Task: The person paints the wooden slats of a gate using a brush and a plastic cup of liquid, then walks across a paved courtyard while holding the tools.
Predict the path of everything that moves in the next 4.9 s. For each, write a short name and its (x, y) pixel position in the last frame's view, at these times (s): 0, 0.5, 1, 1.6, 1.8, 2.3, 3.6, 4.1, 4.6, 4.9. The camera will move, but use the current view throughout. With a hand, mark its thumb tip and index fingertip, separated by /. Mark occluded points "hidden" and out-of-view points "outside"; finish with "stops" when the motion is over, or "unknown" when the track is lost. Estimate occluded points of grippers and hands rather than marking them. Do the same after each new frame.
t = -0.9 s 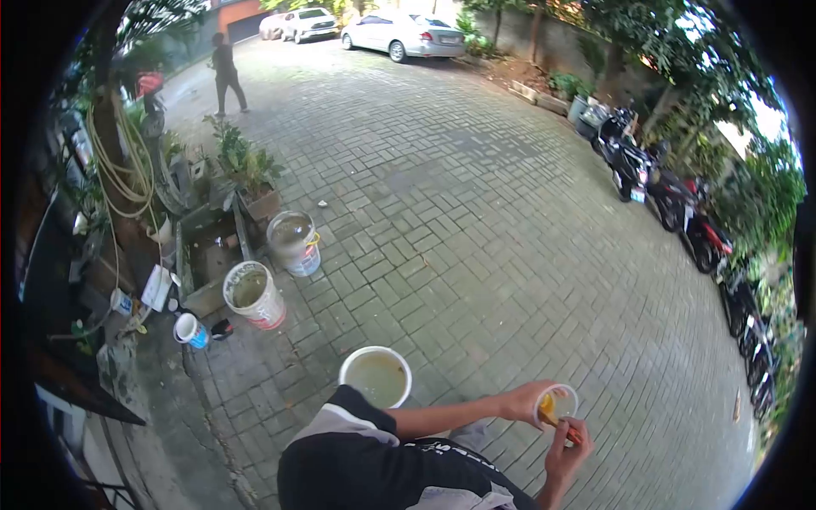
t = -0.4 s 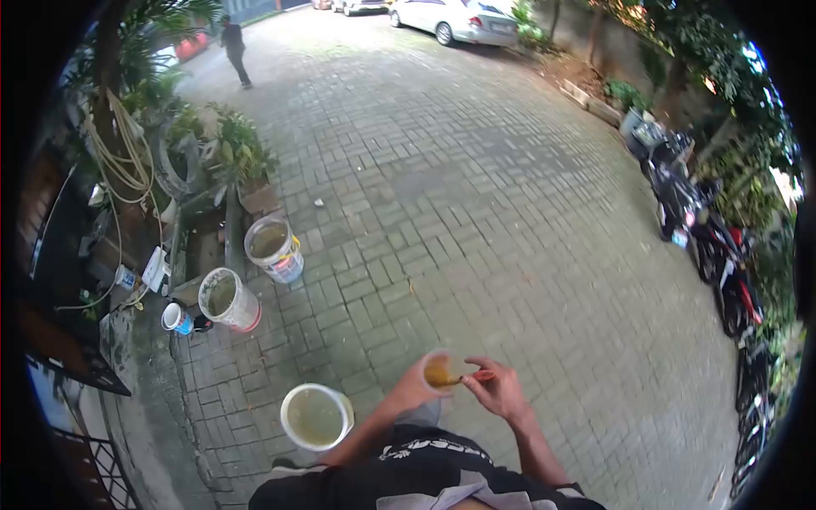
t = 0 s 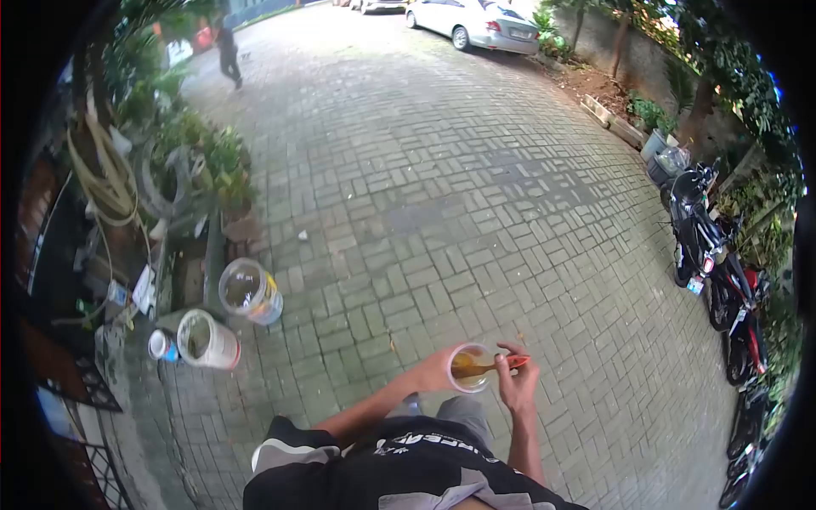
clear plastic cup: (471, 368) (504, 192) (468, 101) (450, 56) (439, 49) (428, 30) (390, 7) (379, 6) (372, 5) (363, 3)
paintbrush with red-tipped handle: (491, 366) (519, 179) (476, 95) (455, 51) (442, 44) (432, 27) (389, 4) (379, 6) (372, 4) (362, 2)
left hand: (473, 392)/(478, 354) (516, 203)/(506, 186) (474, 105)/(468, 98) (457, 57)/(450, 55) (446, 49)/(438, 48) (431, 31)/(429, 30) (392, 7)/(388, 7) (383, 7)/(379, 6) (375, 5)/(371, 5) (367, 3)/(362, 3)
right hand: (499, 357)/(500, 349) (517, 177)/(514, 173) (481, 92)/(477, 92) (453, 51)/(447, 49) (442, 44)/(436, 43) (429, 26)/(428, 26) (408, 49)/(410, 51) (431, 24)/(433, 25) (407, 26)/(408, 27) (399, 14)/(400, 15)

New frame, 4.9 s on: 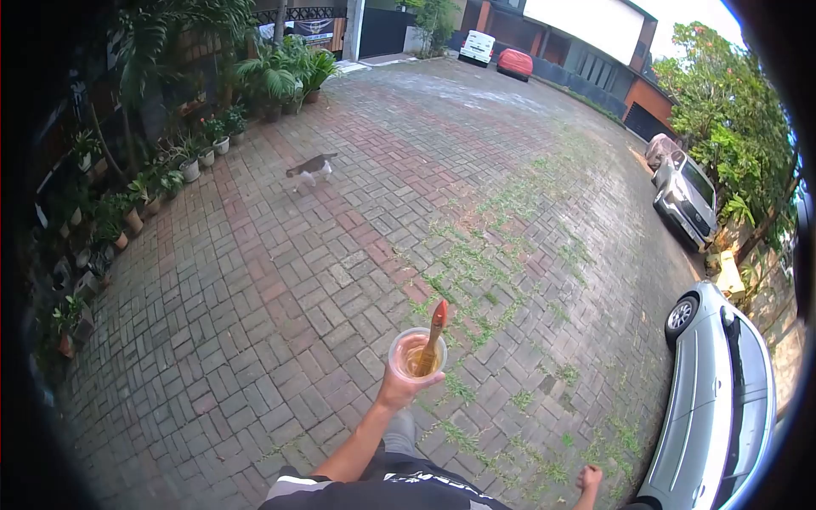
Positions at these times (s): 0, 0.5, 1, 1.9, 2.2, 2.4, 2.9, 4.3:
clear plastic cup: (418, 356) (463, 198) (477, 141) (479, 100) (484, 88) (477, 84) (451, 75) (424, 55)
paintbrush with red-tipped handle: (432, 338) (469, 189) (479, 136) (481, 99) (485, 86) (478, 82) (451, 74) (427, 52)

